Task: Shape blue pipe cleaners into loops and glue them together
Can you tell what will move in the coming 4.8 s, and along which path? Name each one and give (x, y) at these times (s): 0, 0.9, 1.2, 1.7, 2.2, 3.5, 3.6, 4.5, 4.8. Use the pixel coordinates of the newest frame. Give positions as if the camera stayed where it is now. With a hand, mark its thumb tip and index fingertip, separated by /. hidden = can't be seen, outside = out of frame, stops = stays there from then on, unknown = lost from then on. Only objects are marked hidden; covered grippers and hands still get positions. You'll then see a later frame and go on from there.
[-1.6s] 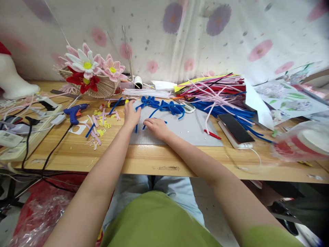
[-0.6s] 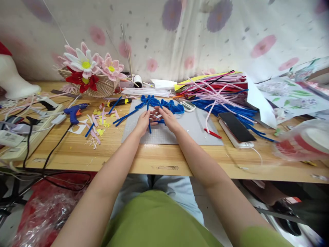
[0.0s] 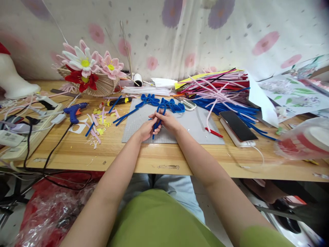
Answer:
blue pipe cleaner: (156, 123) (155, 119) (155, 119) (154, 119) (154, 118) (158, 123) (159, 121) (159, 122) (151, 116)
blue pipe cleaner: (157, 113) (153, 114) (153, 115) (152, 114) (150, 114) (157, 122) (158, 119) (159, 122) (151, 115)
left hand: (159, 117)/(161, 123) (155, 118)/(159, 119) (156, 121)/(161, 121) (156, 122)/(160, 123) (157, 121)/(159, 123) (159, 130)/(158, 133) (159, 130)/(158, 133) (160, 130)/(159, 132) (154, 121)/(154, 119)
right hand: (155, 112)/(153, 115) (158, 113)/(161, 116) (154, 115)/(159, 118) (152, 117)/(158, 120) (151, 117)/(155, 118) (171, 108)/(169, 107) (169, 109)/(166, 106) (166, 105)/(170, 108) (181, 97)/(180, 99)

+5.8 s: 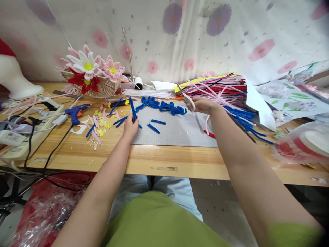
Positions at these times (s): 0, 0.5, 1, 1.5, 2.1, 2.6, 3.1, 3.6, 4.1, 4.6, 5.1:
white-handled scissors: (187, 100) (165, 109) (156, 118) (156, 115) (158, 113) (159, 114) (197, 112) (194, 109) (196, 112) stops
blue pipe cleaner: (134, 113) (139, 109) (137, 109) (145, 116) (148, 116) (148, 115) (142, 113) (144, 113) (146, 114) stops
blue pipe cleaner: (133, 112) (138, 109) (136, 108) (144, 116) (146, 115) (146, 114) (139, 113) (142, 111) (145, 112) (146, 114) (146, 114)
blue pipe cleaner petal: hidden hidden hidden hidden hidden hidden (185, 108) (185, 108) (184, 107) (174, 98) (167, 100)
left hand: (138, 120)/(138, 117) (141, 116)/(143, 116) (137, 116)/(138, 116) (145, 122)/(144, 125) (147, 123)/(148, 125) (146, 122)/(149, 124) (142, 118)/(144, 116) (141, 119)/(140, 111) (142, 121)/(145, 115) (148, 125)/(152, 118) (148, 121)/(148, 121)
right hand: (183, 106)/(185, 105) (161, 107)/(164, 113) (156, 108)/(150, 126) (158, 107)/(149, 120) (163, 102)/(153, 115) (162, 102)/(157, 117) (194, 113)/(197, 113) (197, 109)/(197, 105) (186, 109)/(186, 106) (176, 98)/(178, 94) (160, 122)/(161, 122)

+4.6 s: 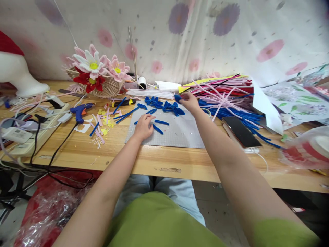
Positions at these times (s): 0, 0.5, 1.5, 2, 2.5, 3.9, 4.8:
blue pipe cleaner: (151, 113) (151, 113) (154, 114) (157, 117) (157, 116) (155, 120) (164, 121)
left hand: (151, 125)/(155, 118) (151, 121)/(151, 121) (146, 117)/(146, 116) (149, 118)/(149, 117) (141, 117)/(140, 110) (159, 126)/(161, 129) (163, 126)/(163, 129)
right hand: (180, 99)/(182, 95) (164, 123)/(164, 122) (169, 118)/(168, 109) (165, 117)/(163, 117) (168, 117)/(164, 116) (157, 123)/(160, 124) (166, 118)/(160, 114)

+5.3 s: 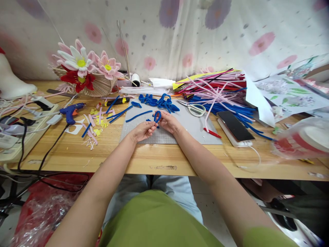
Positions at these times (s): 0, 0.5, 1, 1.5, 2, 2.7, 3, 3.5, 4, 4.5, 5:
blue pipe cleaner: (157, 117) (159, 118) (161, 118) (165, 116) (164, 116) (165, 122) (167, 123) (165, 123) stops
blue pipe cleaner: (139, 115) (139, 115) (139, 115) (144, 113) (138, 110) (127, 105) stops
pair of long blue pipe cleaners: (119, 114) (119, 114) (119, 114) (119, 114) (123, 112) (128, 108) (151, 108) (151, 117) (158, 111) (153, 104) (157, 106)
left hand: (156, 123)/(157, 125) (158, 123)/(159, 125) (161, 124)/(161, 126) (142, 117)/(140, 116) (135, 100)/(133, 91) (124, 112)/(124, 110) (141, 109)/(144, 108) (148, 111)/(149, 111) (158, 120)/(162, 119) (155, 114)/(155, 116) (155, 118)/(152, 120)
right hand: (159, 112)/(156, 112) (159, 111)/(159, 113) (161, 111)/(165, 112) (167, 107)/(170, 110) (168, 108)/(168, 109) (162, 113)/(162, 113) (160, 112)/(159, 112) (155, 118)/(157, 119) (164, 107)/(160, 109) (154, 114)/(152, 114) (153, 116)/(156, 114)

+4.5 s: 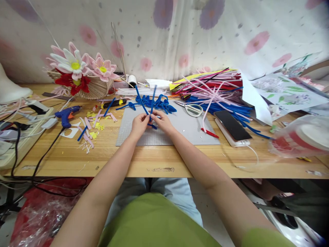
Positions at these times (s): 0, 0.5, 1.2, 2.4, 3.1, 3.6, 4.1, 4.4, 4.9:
pair of long blue pipe cleaners: (148, 106) (152, 108) (143, 107) (149, 110) (158, 114) (160, 114) (160, 116) (161, 113) (165, 112)
short folded blue pipe cleaner: (153, 126) (153, 126) (147, 123) (153, 122) (152, 120) (153, 119) (151, 119) (154, 118) (154, 118)
left hand: (151, 116)/(151, 118) (152, 120)/(149, 121) (143, 118)/(140, 116) (151, 124)/(152, 121) (149, 124)/(153, 121) (150, 120)/(152, 117) (146, 115)/(146, 117) (142, 115)/(142, 116) (151, 122)/(150, 119)
right hand: (150, 116)/(149, 116) (149, 118)/(152, 115) (151, 125)/(151, 123) (156, 118)/(157, 114) (156, 116)/(157, 114) (153, 122)/(150, 115) (155, 113)/(149, 116) (165, 106)/(158, 111) (165, 107)/(158, 112)

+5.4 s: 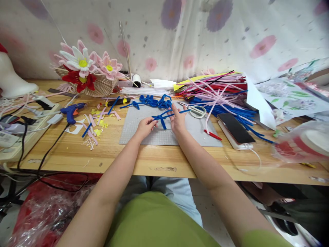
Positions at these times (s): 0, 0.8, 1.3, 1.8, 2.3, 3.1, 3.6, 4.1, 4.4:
pair of long blue pipe cleaners: (170, 113) (177, 118) (175, 119) (175, 117) (175, 116) (173, 116) (152, 101) (157, 107) (159, 107)
left hand: (158, 121)/(158, 123) (166, 127)/(166, 130) (165, 126)/(164, 130) (162, 126)/(161, 130) (162, 126)/(160, 120) (164, 125)/(162, 129) (148, 116)/(149, 118) (154, 116)/(155, 119) (159, 122)/(160, 122)
right hand: (175, 104)/(182, 101) (183, 106)/(184, 112) (180, 105)/(181, 111) (185, 104)/(185, 111) (189, 100)/(187, 109) (190, 95)/(186, 107) (181, 99)/(178, 102) (153, 116)/(155, 118) (156, 114)/(159, 117)

